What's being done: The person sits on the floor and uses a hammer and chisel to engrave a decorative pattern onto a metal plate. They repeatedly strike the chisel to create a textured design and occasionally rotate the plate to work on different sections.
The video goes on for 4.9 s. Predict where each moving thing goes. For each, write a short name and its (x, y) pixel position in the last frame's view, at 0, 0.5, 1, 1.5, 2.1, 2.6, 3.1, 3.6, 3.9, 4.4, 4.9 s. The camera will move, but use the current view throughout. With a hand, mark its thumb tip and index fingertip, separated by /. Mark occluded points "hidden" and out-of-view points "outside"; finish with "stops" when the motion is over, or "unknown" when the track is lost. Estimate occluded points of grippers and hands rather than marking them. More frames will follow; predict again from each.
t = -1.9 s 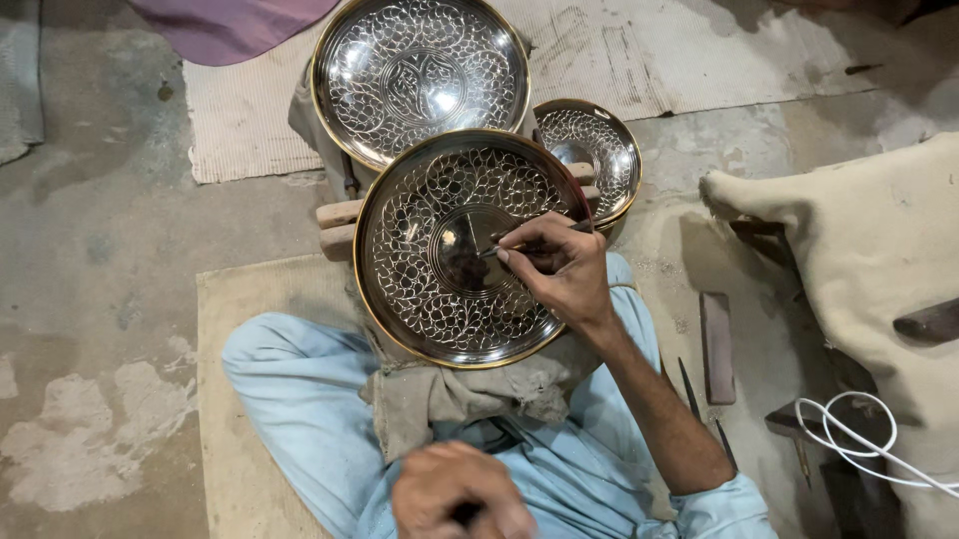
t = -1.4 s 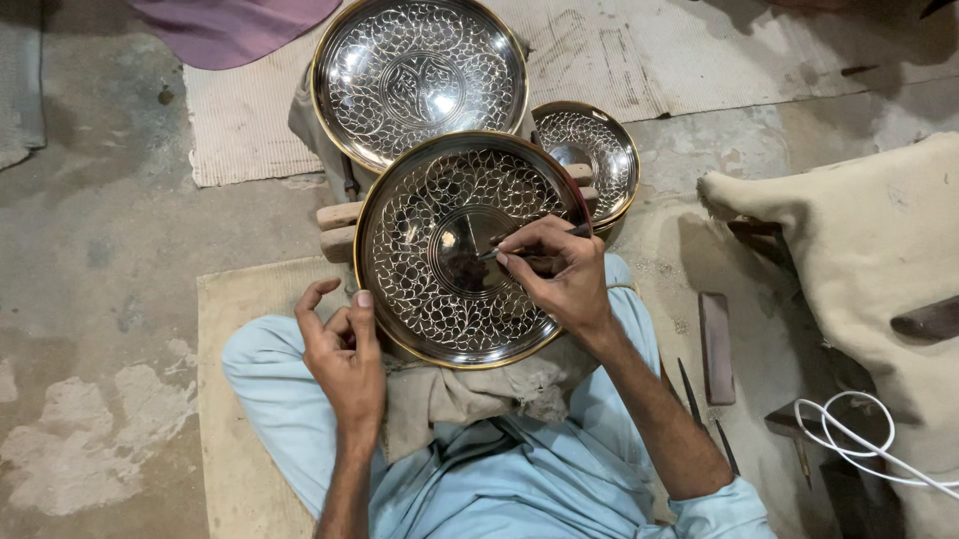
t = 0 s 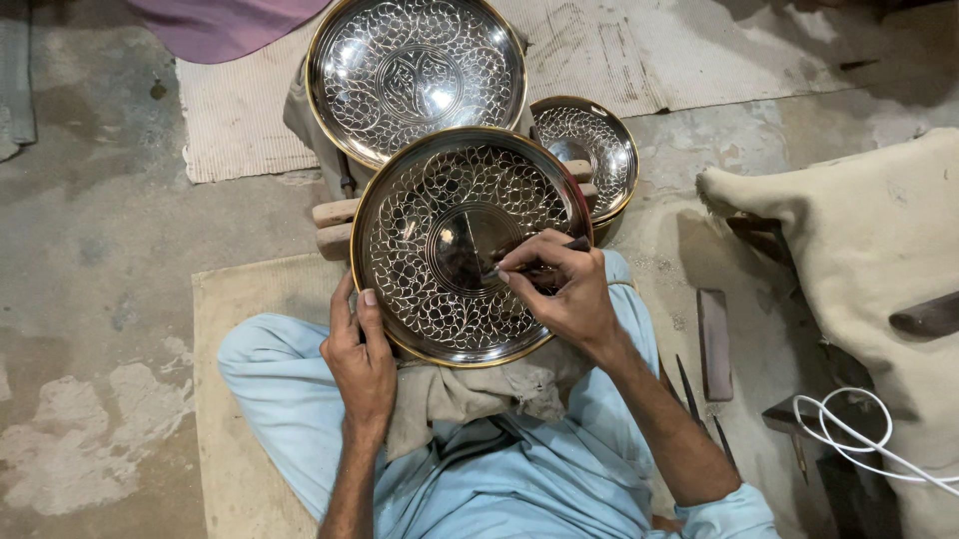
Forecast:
dark-handled engraving chisel: (535, 258) (536, 261) (537, 267) (535, 267) (535, 267) (536, 269) (536, 288) (534, 293) (542, 263) (571, 212) (542, 210)
left hand: (366, 294)/(357, 268) (368, 295)/(357, 268) (368, 296)/(356, 270) (367, 296)/(358, 269) (367, 296)/(358, 268) (369, 297)/(362, 271) (367, 297)/(359, 269) (368, 295)/(360, 267) (370, 293)/(360, 266) (384, 284)/(358, 251) (384, 284)/(359, 252)
right hand: (504, 274)/(502, 263) (507, 274)/(505, 265) (506, 280)/(502, 268) (504, 280)/(502, 271) (506, 282)/(502, 273) (506, 280)/(502, 271) (493, 305)/(491, 298) (497, 312)/(490, 305) (504, 276)/(499, 269) (530, 218)/(526, 207) (505, 216)/(499, 206)

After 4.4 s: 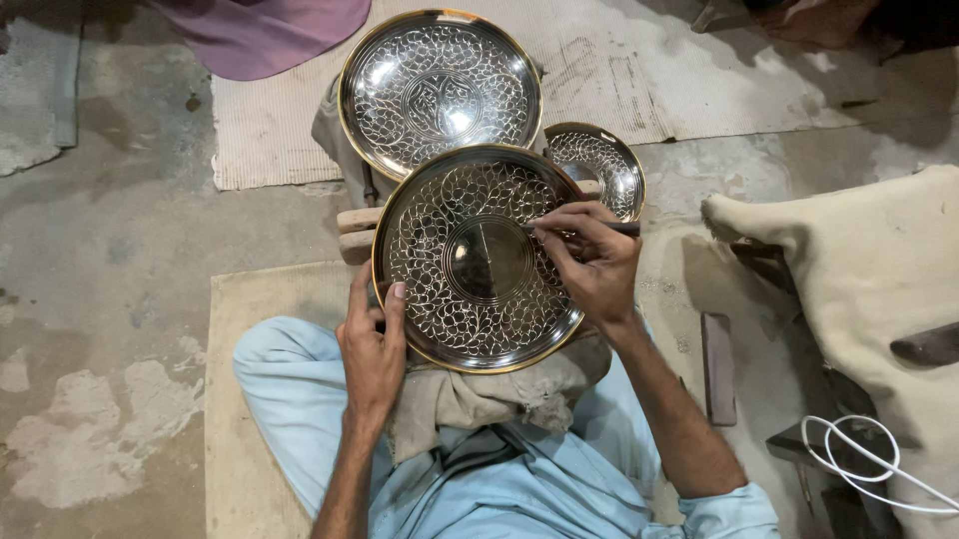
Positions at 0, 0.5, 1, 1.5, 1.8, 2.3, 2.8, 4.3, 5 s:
dark-handled engraving chisel: (581, 228) (554, 225) (544, 224) (543, 224) (544, 229) (545, 231) (542, 231) (540, 228) (525, 212)
right hand: (542, 232)/(539, 221) (519, 229)/(514, 219) (509, 229)/(503, 219) (505, 227)/(504, 216) (506, 229)/(504, 218) (508, 232)/(509, 222) (505, 230)/(508, 217) (502, 233)/(499, 223) (488, 231)/(482, 221)

